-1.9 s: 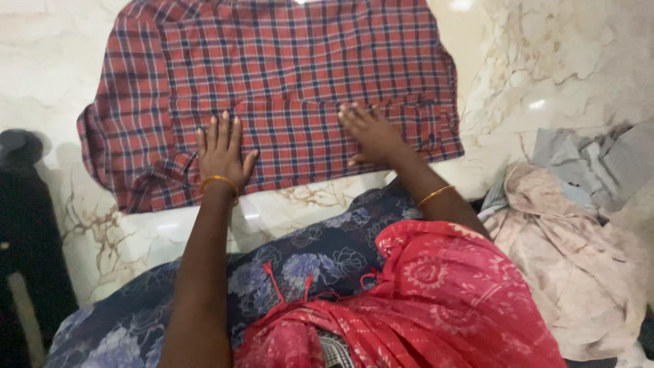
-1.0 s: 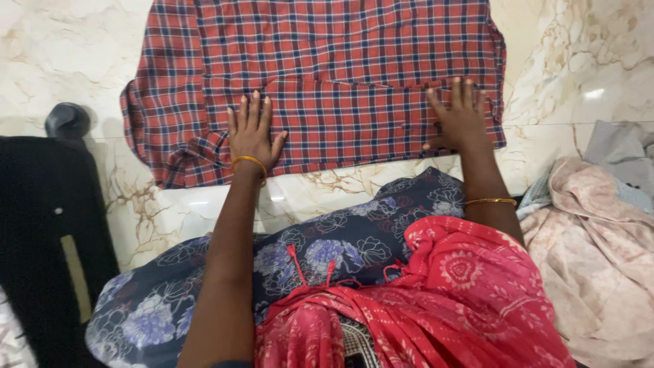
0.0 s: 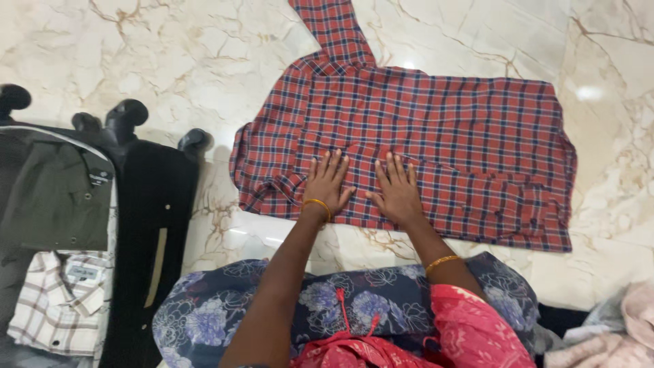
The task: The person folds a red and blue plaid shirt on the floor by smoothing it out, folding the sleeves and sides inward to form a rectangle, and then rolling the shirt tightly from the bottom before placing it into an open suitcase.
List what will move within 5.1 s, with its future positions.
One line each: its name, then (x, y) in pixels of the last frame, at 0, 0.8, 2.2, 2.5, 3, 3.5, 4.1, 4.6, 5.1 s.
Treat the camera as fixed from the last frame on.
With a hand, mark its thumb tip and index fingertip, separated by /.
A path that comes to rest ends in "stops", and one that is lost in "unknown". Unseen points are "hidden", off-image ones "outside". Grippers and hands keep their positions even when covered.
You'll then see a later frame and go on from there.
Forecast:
red and blue plaid shirt: (404, 155) (404, 154) (409, 156) (410, 155) (399, 172) (411, 169) (403, 179) (410, 181) (404, 181)
left hand: (352, 187)/(345, 156) (288, 73)/(261, 66) (328, 81)/(326, 84) (325, 159)/(329, 155) (297, 112)/(278, 105) (315, 158)/(314, 154) (240, 228)/(244, 228) (283, 166)/(262, 169) (286, 167)/(280, 179)
right hand: (366, 193)/(378, 162) (366, 195)/(378, 165) (372, 193)/(384, 164) (372, 192)/(384, 164) (370, 197)/(384, 177) (374, 194)/(387, 173) (513, 148)/(566, 144) (521, 139)/(553, 131) (525, 136)/(554, 118)

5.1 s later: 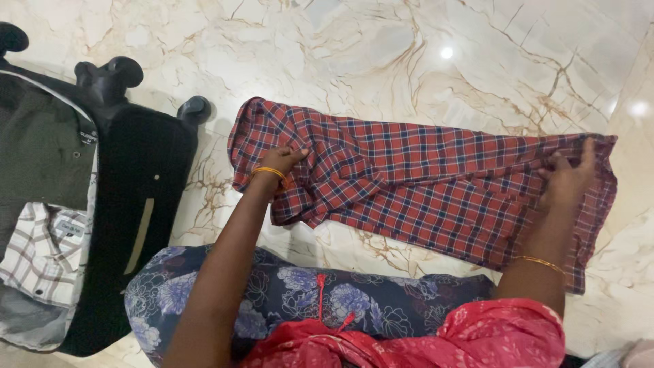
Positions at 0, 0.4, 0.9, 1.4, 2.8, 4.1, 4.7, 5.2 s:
red and blue plaid shirt: (421, 184) (428, 176) (408, 174) (419, 172) (418, 186) (415, 184) (418, 186) (414, 182)
left hand: (304, 153)/(296, 164) (270, 99)/(261, 103) (314, 144)/(285, 133) (313, 142)/(304, 135) (297, 111)/(290, 97) (265, 102)/(269, 105) (288, 106)/(285, 88) (380, 135)/(373, 109)
right hand: (559, 155)/(594, 141) (648, 155)/(652, 160) (584, 201)/(599, 200) (576, 184)/(584, 189) (518, 173)/(556, 163) (516, 174)/(556, 168) (515, 176)/(555, 169) (454, 159)/(486, 140)

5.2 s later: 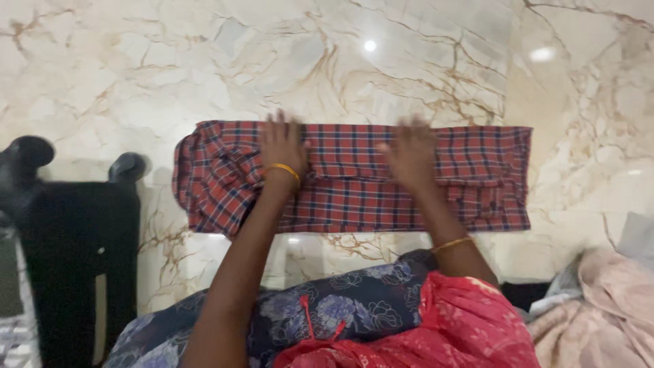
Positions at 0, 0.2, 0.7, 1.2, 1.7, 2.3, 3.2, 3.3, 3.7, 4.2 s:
red and blue plaid shirt: (353, 178) (346, 172) (358, 166) (349, 168) (356, 167) (347, 172) (347, 178) (346, 179) (331, 214) (335, 192)
left hand: (306, 143)/(291, 119) (341, 159)/(333, 130) (276, 132)/(234, 111) (277, 129)/(235, 107) (277, 132)/(236, 111) (194, 116)/(196, 121) (201, 191)/(194, 189) (200, 186)/(191, 187) (269, 277)/(262, 264) (270, 227)/(264, 223)
right hand: (381, 145)/(404, 120) (345, 167)/(352, 133) (466, 130)/(498, 109) (336, 131)/(366, 102) (430, 127)/(455, 107) (369, 152)/(392, 124) (324, 242)/(317, 208) (324, 241)/(318, 206) (308, 263)/(314, 211) (307, 290)/(298, 242)

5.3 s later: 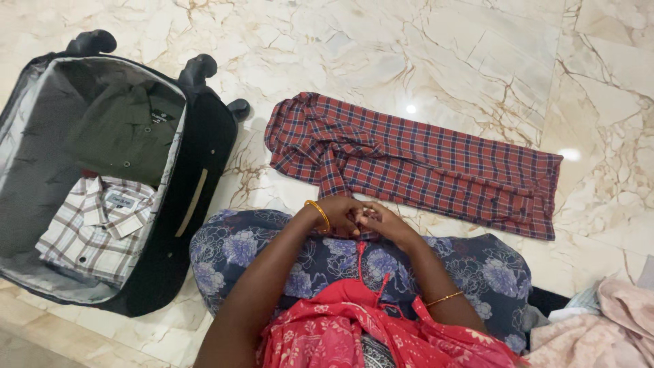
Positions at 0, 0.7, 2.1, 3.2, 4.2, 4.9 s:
red and blue plaid shirt: (411, 166) (403, 153) (420, 157) (406, 160) (406, 156) (403, 161)
left hand: (357, 234)/(356, 220) (354, 264)/(365, 261) (306, 142)/(307, 147) outside outside (358, 152)/(347, 131)
right hand: (360, 218)/(360, 203) (399, 292)/(381, 258) (568, 126)/(564, 127) (467, 182)/(473, 185) (461, 183)/(466, 192) (503, 178)/(532, 181)

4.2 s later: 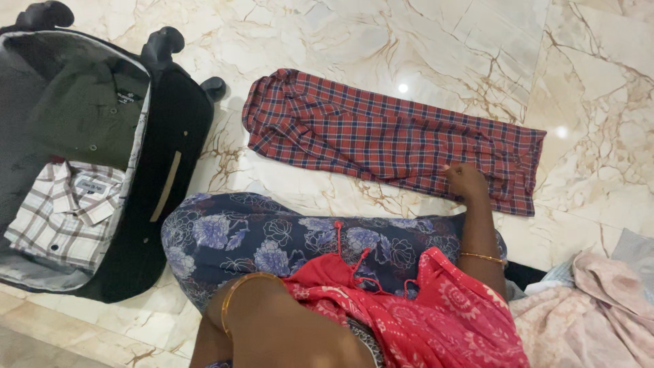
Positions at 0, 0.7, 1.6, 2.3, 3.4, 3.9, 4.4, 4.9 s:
left hand: outside (340, 140)/(328, 118) (344, 131)/(345, 117) (331, 110)/(330, 113) (323, 103)/(314, 96) (320, 105)/(321, 111) (326, 113)/(326, 115) (326, 122)/(319, 126)
right hand: (446, 167)/(452, 175) (489, 159)/(518, 161) (510, 159)/(519, 165) (509, 146)/(510, 148) (492, 151)/(500, 141) (485, 150)/(483, 145) (484, 155)/(482, 146) (497, 155)/(493, 151)

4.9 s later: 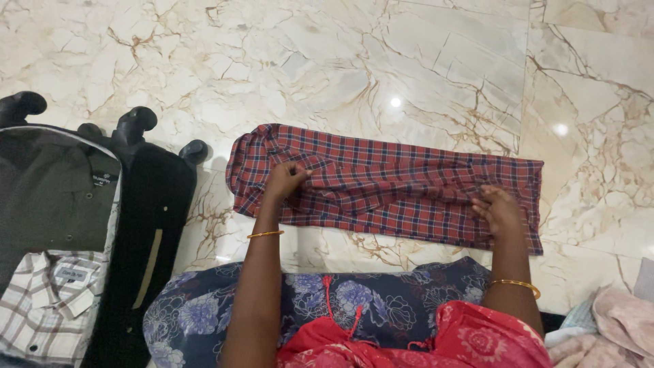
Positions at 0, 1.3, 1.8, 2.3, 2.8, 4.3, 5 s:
red and blue plaid shirt: (384, 186) (379, 181) (378, 183) (392, 180) (351, 132) (363, 122) (363, 147)
left hand: (309, 173)/(302, 178) (329, 190)/(313, 172) (386, 195)/(373, 174) (368, 170)/(343, 153) (338, 113)/(317, 89) (372, 175)/(366, 150) (309, 208)/(277, 176)
right hand: (488, 190)/(484, 185) (503, 190)/(503, 189) (381, 187)/(389, 163) (431, 174)/(440, 151) (389, 180)/(393, 154) (339, 213)/(359, 181) (393, 232)/(414, 192)

